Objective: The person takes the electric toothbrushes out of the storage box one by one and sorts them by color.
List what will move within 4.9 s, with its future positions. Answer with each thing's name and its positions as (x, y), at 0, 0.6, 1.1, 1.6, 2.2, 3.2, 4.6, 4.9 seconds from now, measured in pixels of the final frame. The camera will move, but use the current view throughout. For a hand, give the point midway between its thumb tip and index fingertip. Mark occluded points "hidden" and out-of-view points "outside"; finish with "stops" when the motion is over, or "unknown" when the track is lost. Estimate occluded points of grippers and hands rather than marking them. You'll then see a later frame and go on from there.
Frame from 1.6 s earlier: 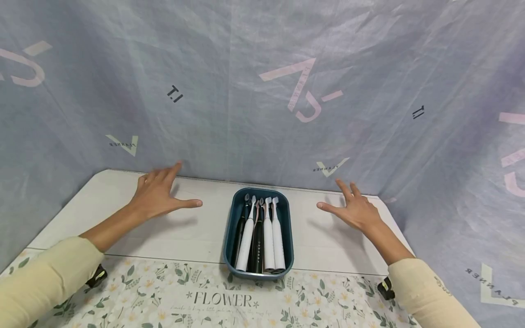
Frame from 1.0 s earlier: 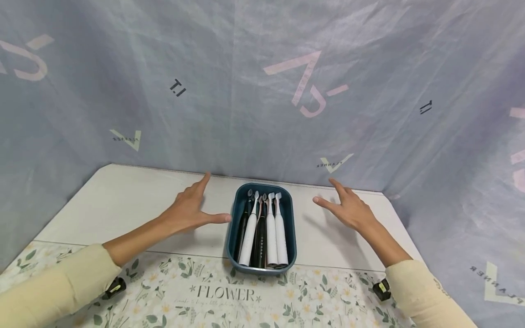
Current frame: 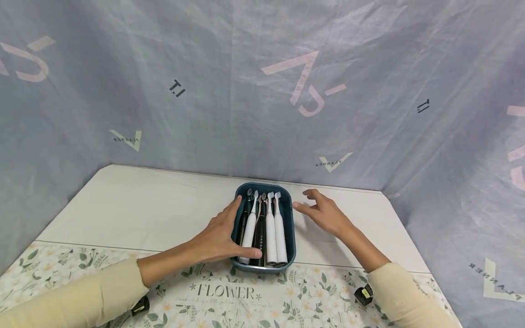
white electric toothbrush: (271, 231) (271, 231) (271, 231) (271, 231) (271, 231) (273, 221) (290, 195) (296, 191)
right hand: (299, 198) (288, 202) (277, 207) (270, 210) (270, 216) (274, 206) (296, 182) (302, 177)

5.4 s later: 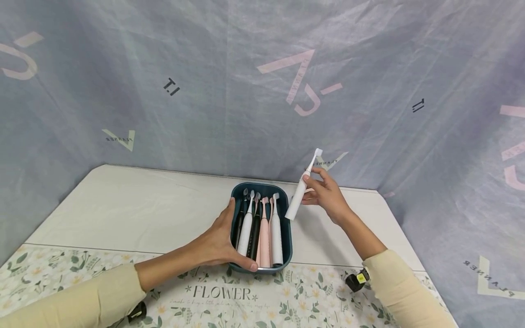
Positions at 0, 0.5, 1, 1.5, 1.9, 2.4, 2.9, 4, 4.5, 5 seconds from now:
white electric toothbrush: (302, 186) (310, 188) (314, 193) (315, 202) (318, 206) stops
right hand: (307, 173) (313, 175) (316, 180) (315, 188) (317, 193) (317, 198) (314, 200) (313, 200) (314, 202) (314, 196)

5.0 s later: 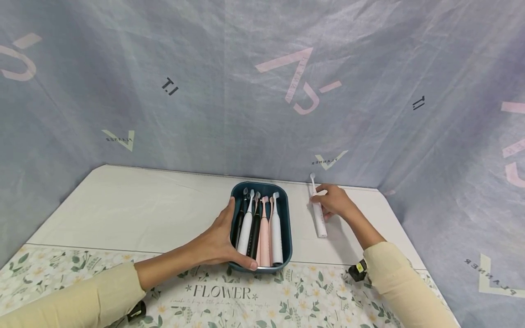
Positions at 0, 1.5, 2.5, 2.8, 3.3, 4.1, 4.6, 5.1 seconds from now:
white electric toothbrush: (317, 208) (321, 173) stops
right hand: (314, 195) (322, 167) (321, 182) (319, 191) (307, 198) (292, 199) (280, 206) (272, 218)

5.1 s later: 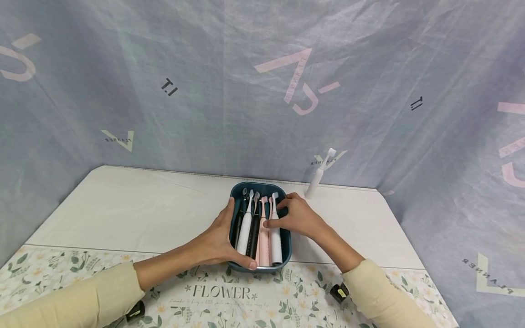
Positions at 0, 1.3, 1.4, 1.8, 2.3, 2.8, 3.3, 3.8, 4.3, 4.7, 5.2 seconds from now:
white electric toothbrush: (275, 231) (277, 226) (278, 225) (280, 224) (284, 219) (287, 210) (300, 198) (311, 191) (321, 184) (326, 182) (334, 181)
right hand: (271, 218) (278, 217) (279, 218) (281, 219) (285, 209) (291, 204) (301, 195) (311, 188) (320, 183) (324, 181) (331, 181)

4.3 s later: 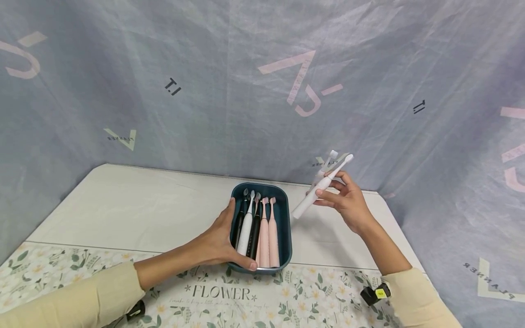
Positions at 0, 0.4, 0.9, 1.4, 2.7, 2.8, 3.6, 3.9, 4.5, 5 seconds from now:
white electric toothbrush: (322, 186) (327, 184) (335, 183) (336, 181) (332, 178) stops
right hand: (321, 185) (326, 183) (332, 183) (333, 182) (331, 176) (331, 176) (332, 180) (334, 184) (333, 195) (323, 204)

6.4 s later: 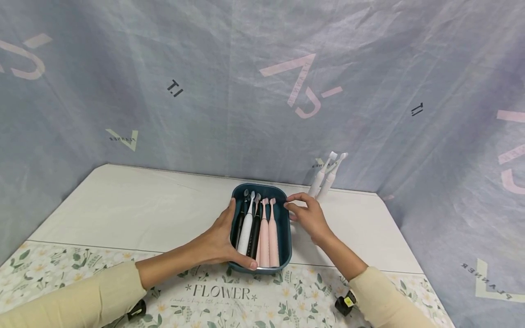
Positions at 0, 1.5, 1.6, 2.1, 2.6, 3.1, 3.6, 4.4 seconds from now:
white electric toothbrush: (246, 230) (246, 230) (246, 230) (246, 229) (251, 229) (259, 230) (261, 228) (265, 214)
right hand: (287, 203) (257, 212) (256, 212) (249, 221) (251, 221) (256, 225) (259, 223) (263, 208)

